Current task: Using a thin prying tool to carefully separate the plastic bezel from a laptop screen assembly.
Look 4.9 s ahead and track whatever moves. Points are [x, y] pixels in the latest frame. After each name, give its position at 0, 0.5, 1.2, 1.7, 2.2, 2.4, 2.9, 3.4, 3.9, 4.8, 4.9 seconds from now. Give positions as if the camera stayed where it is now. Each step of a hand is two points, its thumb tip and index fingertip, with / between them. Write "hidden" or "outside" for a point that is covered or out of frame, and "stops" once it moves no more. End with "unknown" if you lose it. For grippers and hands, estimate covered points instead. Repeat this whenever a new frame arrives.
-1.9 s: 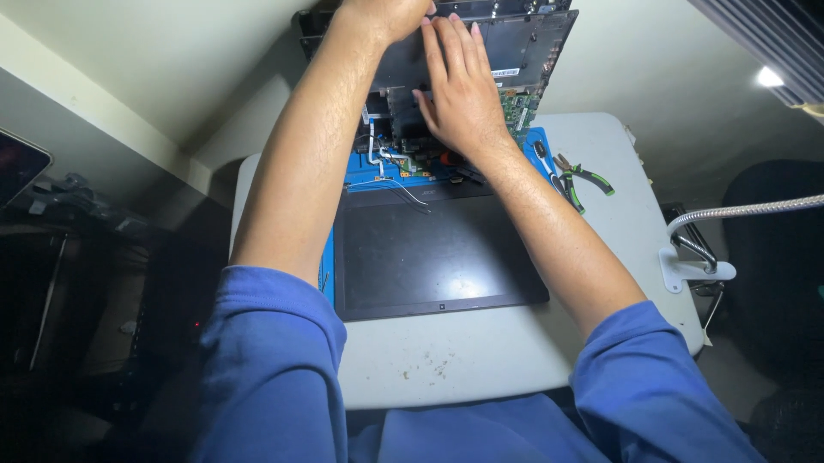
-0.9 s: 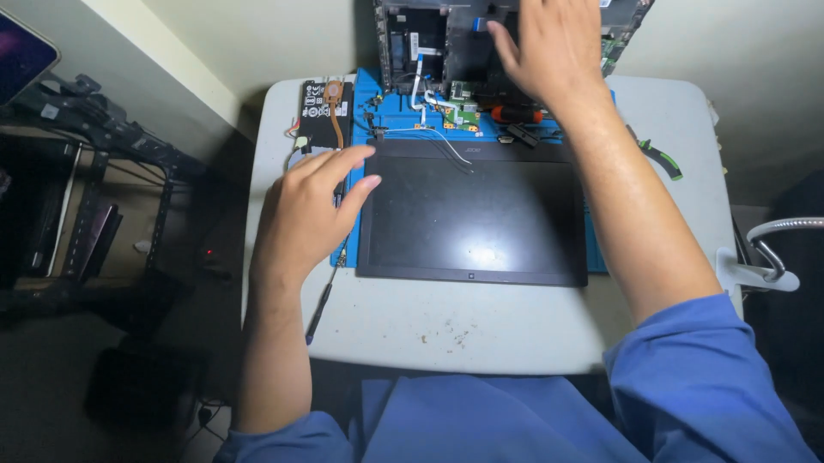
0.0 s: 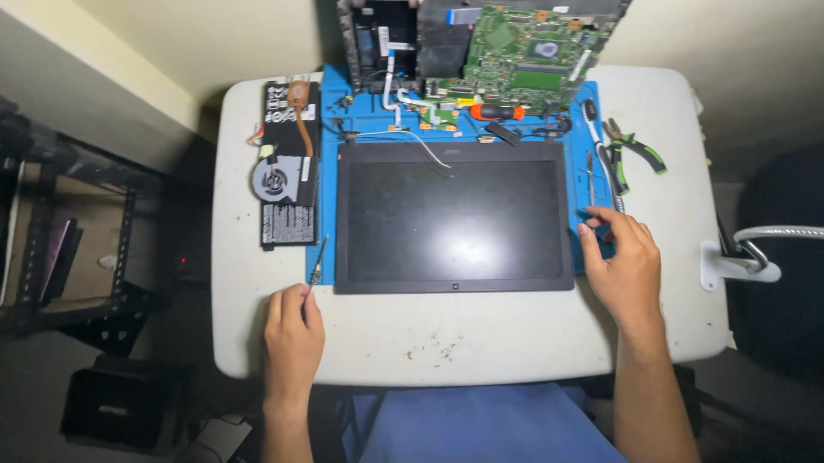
thin metal prying tool: [591, 183] [591, 183] [449, 252] [431, 269] [414, 284] [413, 280] [411, 284] [390, 229] [396, 210] [396, 194] [399, 190]
left hand: [308, 296]/[309, 291] [340, 283]/[334, 280] [473, 283]/[469, 271] [411, 276]/[408, 269] [421, 295]/[413, 278] [423, 297]/[414, 282] [417, 292]/[415, 282] [384, 244]/[391, 225] [395, 225]/[408, 208] [394, 192]/[401, 201] [399, 192]/[405, 201]
right hand: [578, 229]/[583, 211] [592, 216]/[601, 223] [476, 289]/[469, 289] [496, 305]/[505, 286] [530, 291]/[545, 275] [531, 294]/[546, 276] [526, 305]/[542, 289] [481, 206]/[484, 185] [449, 168]/[446, 161] [449, 166]/[445, 154] [450, 166]/[445, 154]

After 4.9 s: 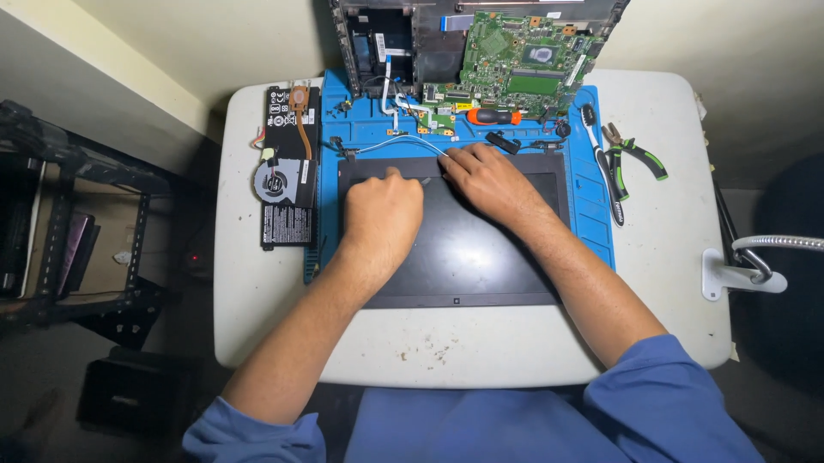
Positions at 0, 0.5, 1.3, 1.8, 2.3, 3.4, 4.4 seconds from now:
thin metal prying tool: [399, 195] [404, 214] [397, 188] [401, 213] [393, 274] [452, 248] [480, 233]
left hand: [397, 198]/[403, 206] [404, 221]/[410, 210] [392, 185]/[402, 193] [389, 220]/[400, 212] [384, 270]/[402, 272] [449, 251]/[457, 261] [490, 258]/[477, 250]
right hand: [449, 172]/[445, 160] [446, 172]/[444, 160] [450, 172]/[446, 161] [457, 184]/[454, 176] [479, 310]/[488, 295] [478, 312]/[490, 295] [488, 309]/[501, 295]

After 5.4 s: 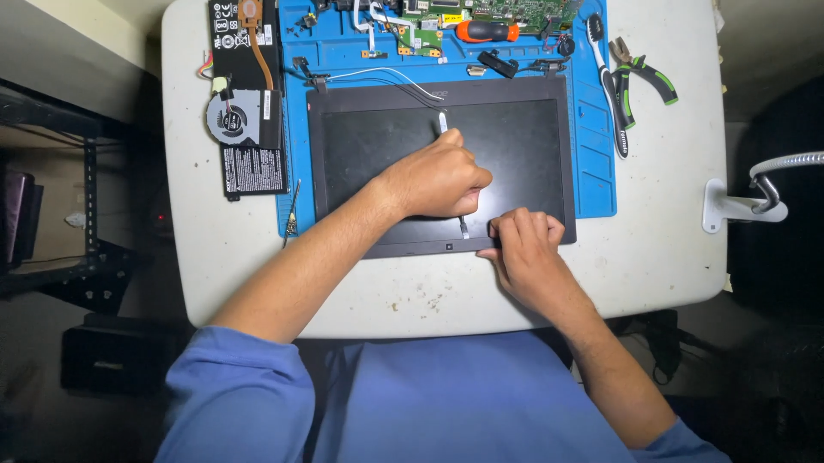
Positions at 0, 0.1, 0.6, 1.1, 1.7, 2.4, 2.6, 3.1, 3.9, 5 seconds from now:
thin metal prying tool: [453, 175] [457, 173] [453, 176] [472, 181] [446, 177] [453, 177] [453, 175] [477, 179] [453, 173] [477, 174]
left hand: [475, 194]/[464, 192] [476, 197]/[464, 195] [477, 193]/[464, 194] [492, 192]/[486, 201] [469, 194]/[456, 195] [477, 197]/[464, 198] [480, 196]/[467, 198] [500, 192]/[487, 206] [479, 179]/[470, 182] [498, 196]/[489, 193]

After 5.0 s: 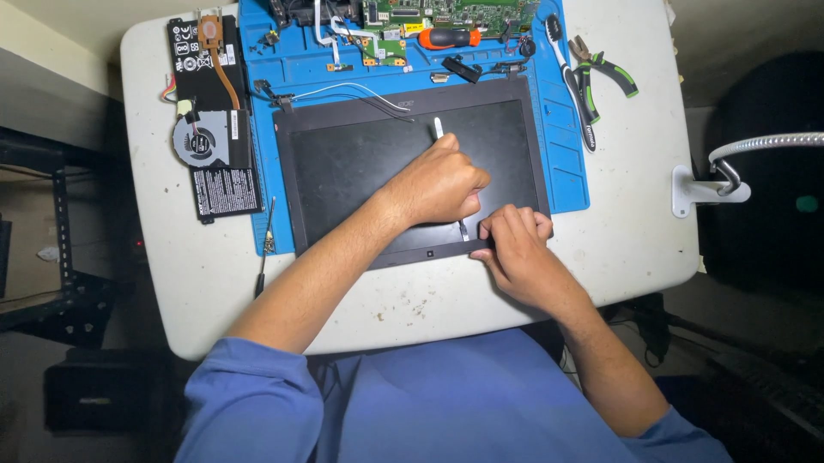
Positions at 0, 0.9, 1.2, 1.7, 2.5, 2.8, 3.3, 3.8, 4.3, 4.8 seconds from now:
thin metal prying tool: [451, 179] [452, 179] [456, 179] [473, 181] [488, 200] [460, 179] [465, 194] [433, 183] [440, 198] [446, 187]
left hand: [473, 199]/[464, 197] [476, 194]/[465, 193] [478, 197]/[468, 196] [495, 193]/[487, 199] [502, 200]/[493, 218] [485, 186]/[481, 188] [486, 207]/[479, 205] [457, 200]/[447, 202] [462, 210]/[452, 211] [465, 208]/[460, 210]
right hand: [478, 253]/[485, 241] [478, 253]/[485, 241] [479, 253]/[485, 242] [485, 252]/[493, 233] [491, 245]/[500, 233] [490, 247]/[497, 237] [479, 266]/[497, 239] [472, 257]/[495, 238] [467, 258]/[487, 235] [460, 257]/[468, 241]

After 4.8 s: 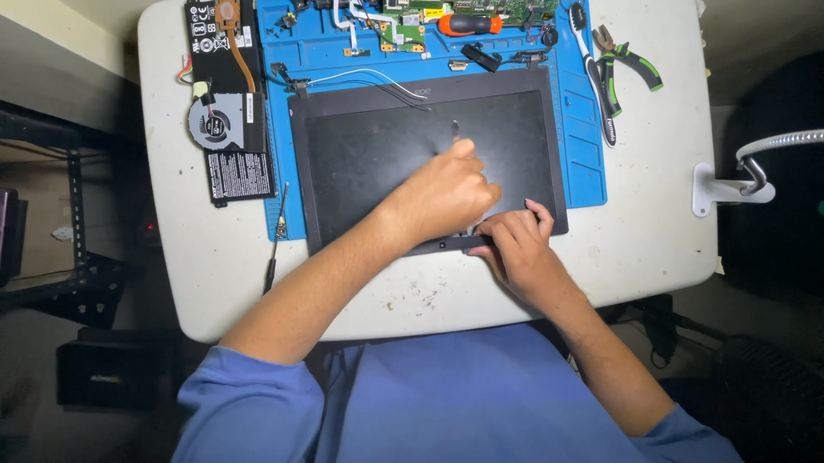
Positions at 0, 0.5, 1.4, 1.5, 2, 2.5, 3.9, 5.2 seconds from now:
thin metal prying tool: [461, 179] [428, 176] [457, 193] [430, 179] [395, 181] [412, 183] [387, 183] [387, 183]
left hand: [479, 201]/[473, 202] [450, 195]/[438, 197] [466, 193]/[459, 206] [451, 187]/[447, 195] [420, 194]/[409, 200] [432, 196]/[426, 207] [410, 195]/[399, 201] [415, 200]/[403, 207]
right hand: [472, 250]/[480, 235] [471, 248]/[479, 236] [474, 249]/[484, 236] [472, 250]/[481, 237] [463, 250]/[480, 236] [462, 252]/[481, 236] [432, 258]/[437, 245] [433, 261]/[438, 244]

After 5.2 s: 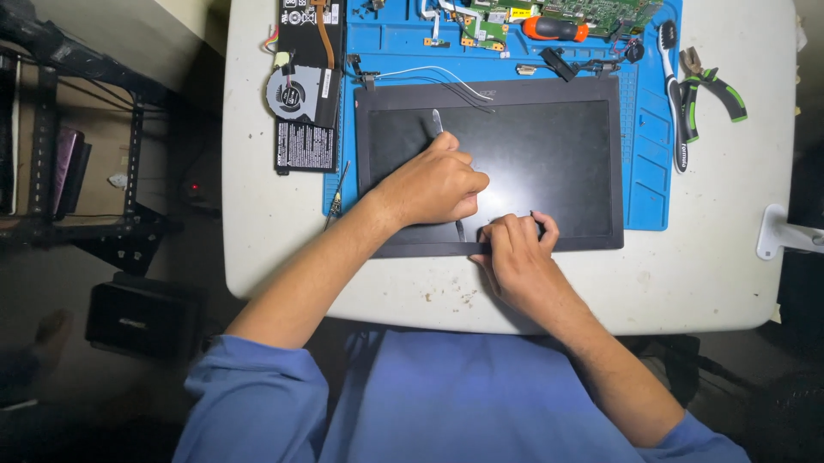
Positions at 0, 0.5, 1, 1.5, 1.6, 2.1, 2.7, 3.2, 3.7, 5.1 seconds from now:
thin metal prying tool: [448, 175] [475, 179] [448, 179] [416, 180] [417, 178] [425, 180] [404, 179] [384, 153] [375, 157] [350, 177]
left hand: [473, 195]/[460, 200] [491, 202]/[479, 214] [471, 193]/[464, 199] [438, 198]/[428, 205] [439, 200]/[427, 205] [445, 208]/[434, 212] [431, 187]/[423, 199] [413, 154]/[404, 173] [413, 162]/[392, 175] [380, 207]/[365, 198]
right hand: [479, 259]/[488, 243] [484, 255]/[491, 242] [486, 258]/[489, 237] [440, 261]/[458, 237] [438, 258]/[456, 237] [445, 254]/[457, 236] [470, 211]/[476, 198] [498, 167]/[503, 164] [645, 97]/[653, 79] [441, 244]/[441, 228]

